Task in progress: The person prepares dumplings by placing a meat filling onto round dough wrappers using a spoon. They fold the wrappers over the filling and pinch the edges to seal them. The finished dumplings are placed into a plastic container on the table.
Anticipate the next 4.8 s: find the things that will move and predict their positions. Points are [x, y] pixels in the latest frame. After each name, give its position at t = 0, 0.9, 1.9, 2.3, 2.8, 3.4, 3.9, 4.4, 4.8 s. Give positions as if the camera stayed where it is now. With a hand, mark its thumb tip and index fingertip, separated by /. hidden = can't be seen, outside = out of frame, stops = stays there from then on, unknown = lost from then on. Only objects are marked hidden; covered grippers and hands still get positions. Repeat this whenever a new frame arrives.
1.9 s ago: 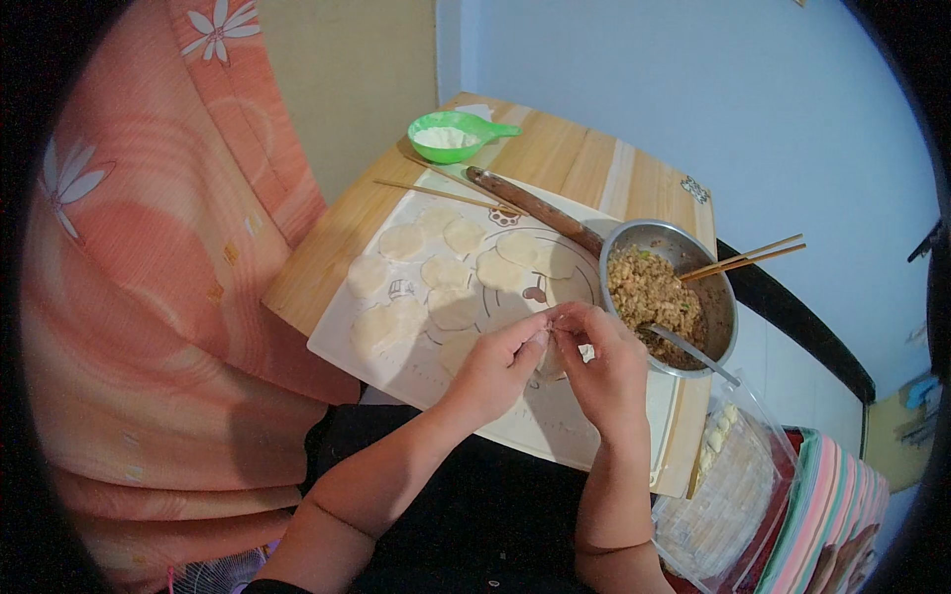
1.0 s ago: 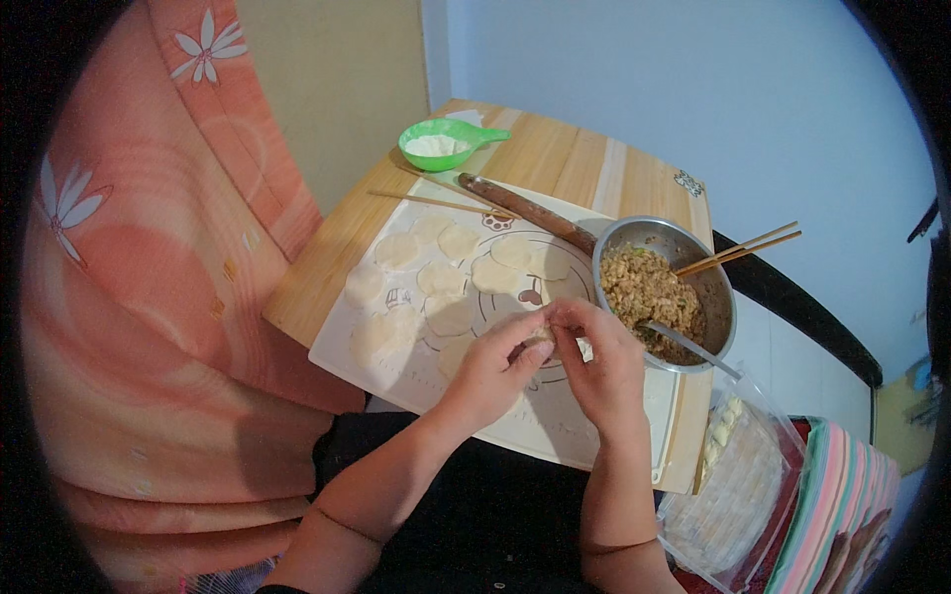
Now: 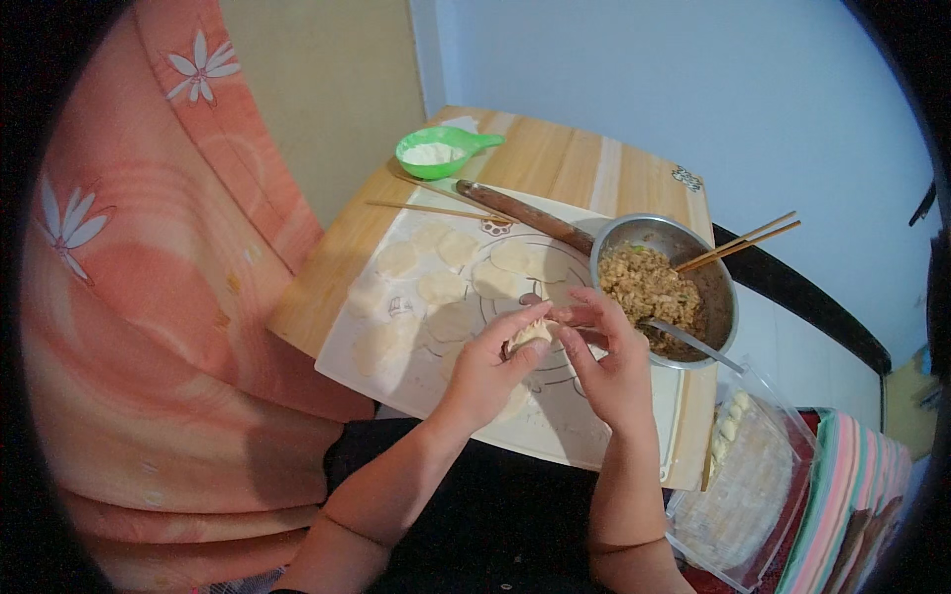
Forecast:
pleated dumpling: [532, 334] [546, 350] [736, 481] [699, 472] [721, 374] stops
clear plastic tray: [740, 475] [740, 475] [740, 475] [740, 475] [744, 481] [749, 473] [750, 476] [755, 474] [760, 451]
left hand: [543, 347]/[545, 310] [534, 336]/[555, 325] [607, 396]/[621, 369] [595, 379]/[601, 345] [566, 364]/[577, 332] [563, 363]/[573, 333] [551, 351]/[564, 321] [542, 342]/[553, 312] [539, 344]/[551, 315]
right hand: [560, 330]/[569, 295] [556, 342]/[567, 322] [717, 492]/[728, 469] [685, 484]/[693, 467] [675, 554]/[693, 540] [683, 527]/[697, 511] [683, 535]/[702, 505] [681, 534]/[702, 502] [694, 503]/[713, 470]

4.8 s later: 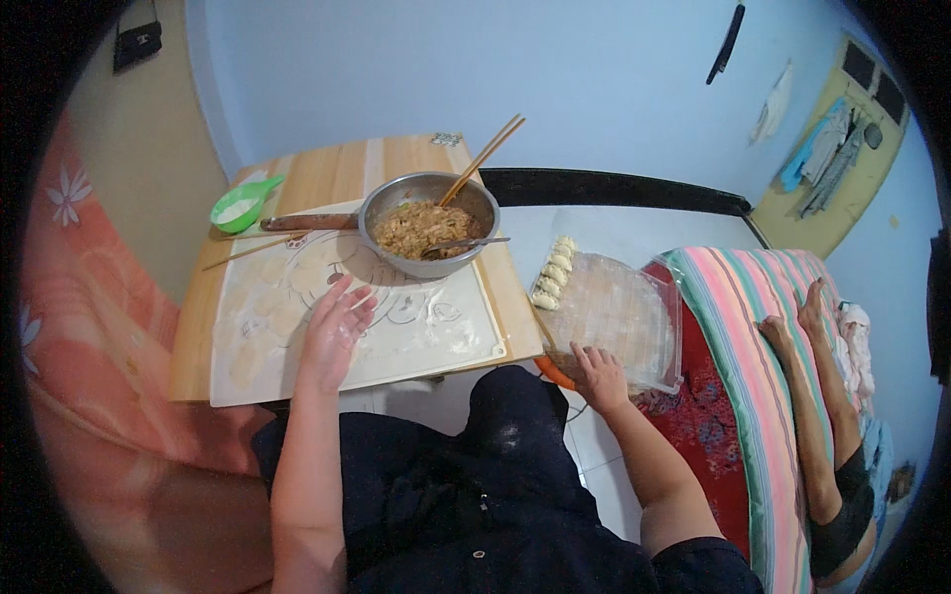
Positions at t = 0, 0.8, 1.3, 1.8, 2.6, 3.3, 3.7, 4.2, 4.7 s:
clear plastic tray: [609, 306] [578, 254] [578, 255] [576, 255] [574, 253] stops
round dough wrapper: [321, 257] [321, 257] [321, 257] [321, 257] [321, 257] [326, 255] [326, 253] [314, 247] [381, 298]
left hand: [345, 298]/[350, 278] [348, 302]/[354, 284] [354, 306]/[359, 290] [347, 300]/[355, 286] [310, 273]/[307, 261] [321, 265]/[319, 265] [321, 262]/[317, 262] [308, 249]/[308, 250] [372, 273]/[374, 267]
right hand: [582, 378]/[575, 341] [566, 324]/[551, 290] [573, 329]/[561, 296] [577, 333]/[565, 296] [586, 336]/[579, 298] [551, 322]/[549, 286] [444, 331]/[433, 309] [384, 313]/[377, 294] [397, 280]/[392, 284]

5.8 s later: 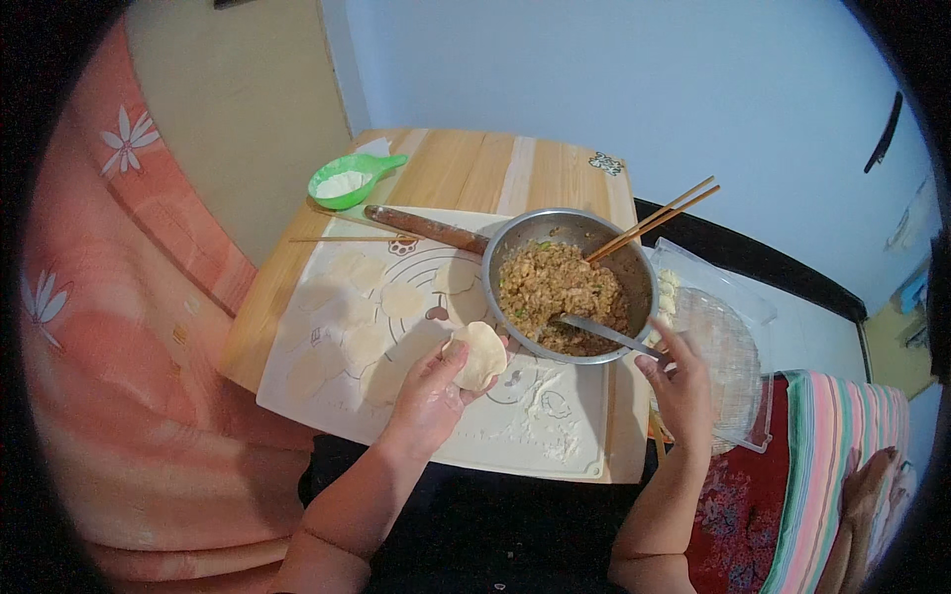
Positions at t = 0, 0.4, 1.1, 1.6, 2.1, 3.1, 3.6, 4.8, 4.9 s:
round dough wrapper: [477, 355] [468, 346] [472, 349] [472, 350] [475, 348] [470, 337] [514, 311] [501, 330] [505, 331]
flat metal filling spatula: [612, 336] [581, 310] [571, 314] [558, 334] [575, 325] [527, 342] [587, 297] [640, 303] [642, 307]
left hand: [461, 344]/[484, 332] [453, 336]/[473, 326] [457, 337]/[478, 328] [456, 340]/[477, 331] [458, 341]/[474, 328] [431, 323]/[467, 304] [470, 276]/[522, 279] [463, 296]/[511, 301] [467, 298]/[514, 303]
right hand: [641, 359]/[654, 325] [609, 315]/[610, 309] [607, 328]/[603, 318] [588, 348]/[582, 338] [624, 319]/[606, 319] [597, 382]/[583, 365] [695, 306]/[673, 300] [693, 295]/[680, 297] [683, 298]/[676, 297]

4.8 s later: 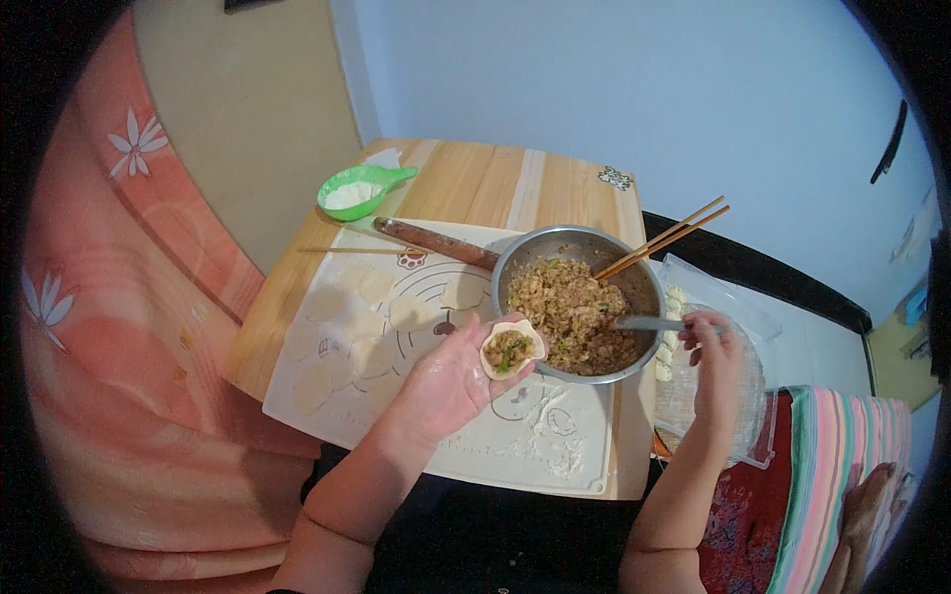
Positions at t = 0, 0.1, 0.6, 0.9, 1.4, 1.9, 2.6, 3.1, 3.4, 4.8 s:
round dough wrapper: [510, 349] [514, 350] [529, 365] [535, 367] [537, 380] [533, 383] [537, 385] [529, 366] [531, 368] [529, 380]
left hand: [473, 314]/[520, 319] [476, 317]/[523, 322] [485, 338]/[536, 332] [501, 350]/[548, 342] [512, 365]/[551, 346] [524, 372]/[540, 337] [539, 403]/[542, 355] [524, 381]/[527, 338] [527, 385]/[530, 342] [530, 397]/[536, 351]
right hand: [701, 315]/[688, 317] [691, 317]/[683, 317] [549, 410]/[533, 385] [543, 413]/[539, 390] [555, 394]/[561, 378] [549, 390]/[551, 378] [569, 375]/[579, 344] [555, 388]/[563, 371] [562, 385]/[568, 373] [566, 391]/[574, 364]

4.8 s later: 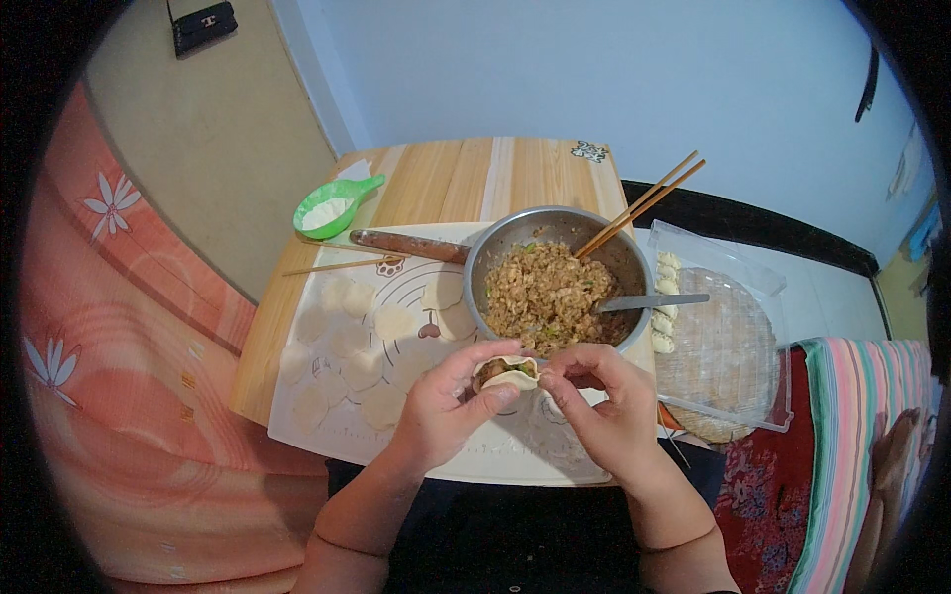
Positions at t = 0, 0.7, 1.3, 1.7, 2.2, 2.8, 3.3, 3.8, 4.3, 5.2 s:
round dough wrapper: [507, 374] [510, 383] [509, 370] [507, 380] [516, 386] [518, 395] [516, 389] [536, 376] [534, 369] [544, 385]
left hand: [512, 392]/[513, 343] [518, 399]/[522, 351] [508, 386]/[510, 341] [516, 397]/[518, 351] [520, 403]/[513, 373] [527, 414]/[526, 390] [520, 408]/[519, 381] [533, 405]/[528, 347] [537, 396]/[539, 354] [542, 402]/[553, 374]
right hand: [547, 382]/[550, 353] [549, 387]/[548, 360] [545, 394]/[547, 366] [543, 395]/[542, 370] [552, 388]/[557, 370] [549, 401]/[550, 380] [543, 404]/[538, 373] [560, 383]/[563, 366] [561, 386]/[563, 349] [561, 389]/[561, 361]

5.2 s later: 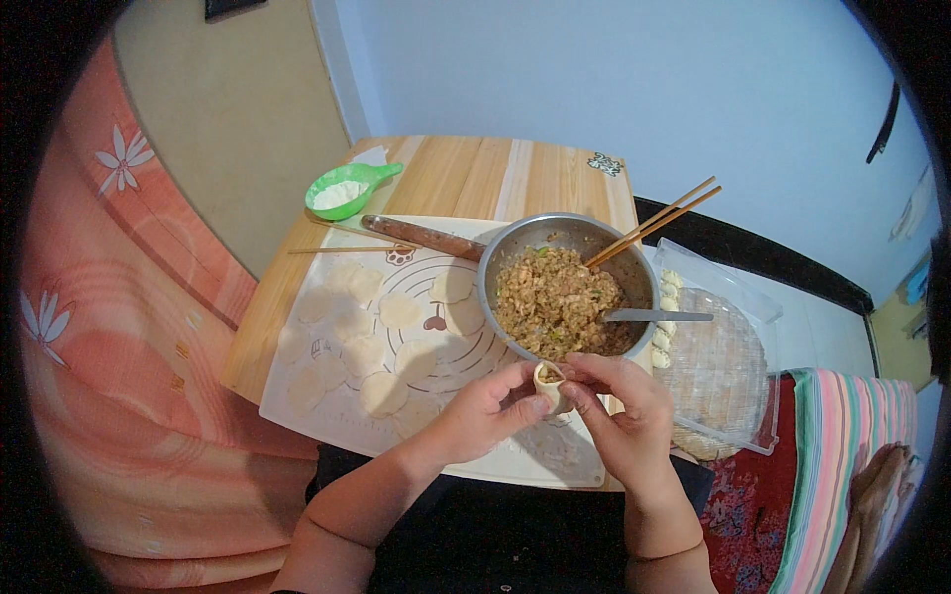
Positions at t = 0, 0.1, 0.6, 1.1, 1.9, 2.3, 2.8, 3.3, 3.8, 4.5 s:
round dough wrapper: [551, 386] [551, 386] [550, 383] [552, 391] [554, 398] [495, 388] [491, 404] [525, 428] [520, 424] [516, 414]
left hand: [547, 403]/[558, 377] [546, 402]/[558, 376] [552, 405]/[563, 376] [550, 401]/[563, 375] [552, 407]/[558, 393] [483, 363]/[518, 367] [482, 391]/[508, 383] [523, 423]/[532, 417] [523, 407]/[533, 390] [510, 388]/[531, 380]
right hand: [568, 391]/[572, 364] [569, 391]/[574, 365] [566, 398]/[562, 374] [568, 394]/[574, 373] [567, 395]/[564, 375] [565, 437]/[565, 407] [543, 433]/[534, 411] [533, 403]/[534, 394] [533, 403]/[533, 382] [537, 401]/[537, 370]

